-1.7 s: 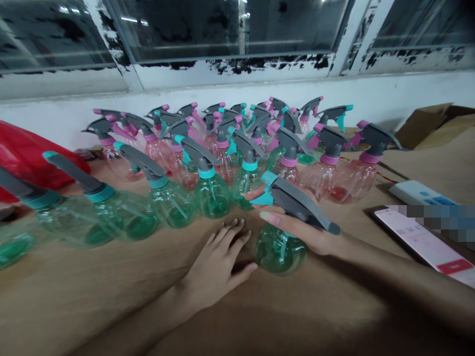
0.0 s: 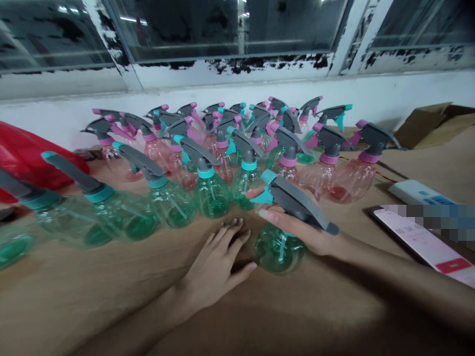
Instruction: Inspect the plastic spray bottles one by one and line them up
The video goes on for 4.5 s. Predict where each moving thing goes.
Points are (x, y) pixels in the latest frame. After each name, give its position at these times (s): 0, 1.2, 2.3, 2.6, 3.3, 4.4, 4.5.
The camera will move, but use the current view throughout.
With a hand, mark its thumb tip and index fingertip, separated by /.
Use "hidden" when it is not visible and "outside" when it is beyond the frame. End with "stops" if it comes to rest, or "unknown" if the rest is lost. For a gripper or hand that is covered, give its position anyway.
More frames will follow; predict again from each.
green spray bottle with grey and teal trigger: (283, 229) (283, 230) (283, 231) (281, 232) (201, 267) outside outside
left hand: (253, 265)/(250, 234) (253, 264)/(250, 234) (252, 264)/(248, 233) (253, 264)/(249, 235) (225, 301)/(209, 250) outside outside
right hand: (263, 219)/(254, 197) (265, 218)/(253, 195) (263, 213)/(257, 200) (263, 212)/(254, 198) (176, 243)/(180, 221) outside outside

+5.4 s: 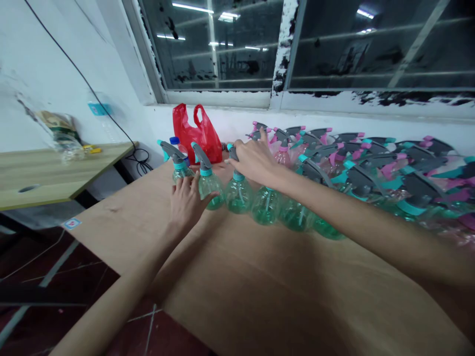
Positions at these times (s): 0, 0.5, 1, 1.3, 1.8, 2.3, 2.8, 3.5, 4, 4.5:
green spray bottle with grey and teal trigger: (236, 190) (234, 197) (259, 241) (314, 257) (355, 254) (362, 250) (424, 276) (444, 284) (456, 285) (458, 285)
left hand: (215, 190)/(201, 172) (217, 189)/(200, 171) (253, 265)/(249, 227) (322, 297)/(304, 243) (387, 299)/(362, 241) (386, 291)/(361, 235) (454, 334)/(409, 263) (405, 333)/(392, 260) (378, 317)/(374, 262) (378, 316)/(372, 264)

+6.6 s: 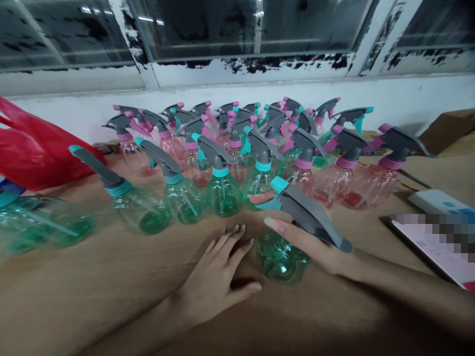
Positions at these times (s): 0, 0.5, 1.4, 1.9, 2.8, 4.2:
right hand: (267, 224)/(256, 204) (267, 224)/(258, 204) (267, 225)/(261, 207) (267, 222)/(261, 214) (267, 222)/(259, 200) (269, 222)/(263, 198)

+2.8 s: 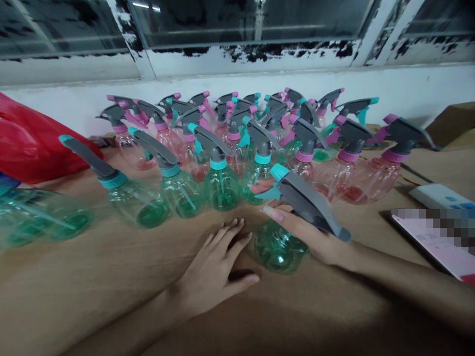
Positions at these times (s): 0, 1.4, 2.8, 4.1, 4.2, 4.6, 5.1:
green spray bottle with grey and teal trigger: (285, 228) (287, 229) (293, 228) (298, 228) (300, 228) (301, 228) (304, 229)
right hand: (265, 215)/(257, 193) (267, 215)/(261, 191) (267, 217)/(259, 192) (267, 217)/(257, 192) (267, 217)/(257, 193) (267, 216)/(257, 193) (268, 216)/(266, 209)

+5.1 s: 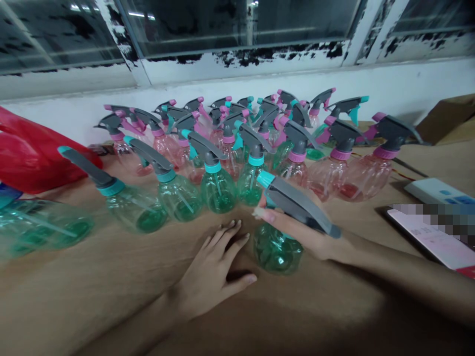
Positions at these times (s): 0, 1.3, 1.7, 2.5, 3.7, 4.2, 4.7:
green spray bottle with grey and teal trigger: (281, 230) (157, 280) (49, 295) (75, 220) (76, 205) stops
green spray bottle with grey and teal trigger: (127, 199) (127, 199) (127, 199) (124, 210) (222, 257) (278, 223) (286, 227)
left hand: (253, 277)/(248, 237) (183, 308)/(157, 269) (62, 320)/(45, 286) (80, 234)/(57, 219) (229, 306)/(207, 248) (290, 271)/(268, 217) (271, 277)/(258, 220)
right hand: (259, 218)/(258, 211) (77, 317)/(101, 248) (18, 339)/(41, 276) (75, 181)/(76, 163) (240, 324)/(199, 209) (265, 240)/(254, 197) (266, 213)/(259, 196)

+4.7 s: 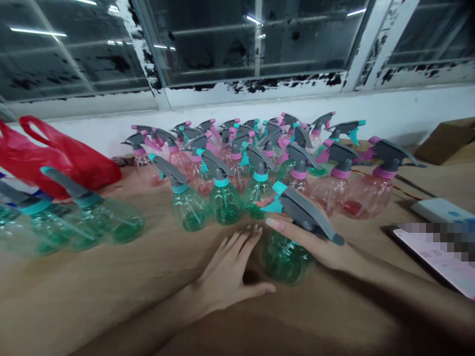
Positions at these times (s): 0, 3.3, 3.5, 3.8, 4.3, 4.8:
left hand: (275, 292)/(263, 232) (260, 282)/(256, 243) stops
right hand: (270, 225)/(263, 209) (275, 223)/(260, 209) (274, 224)/(260, 207) (275, 225)/(258, 215) (280, 223)/(267, 221) (272, 225)/(263, 206)

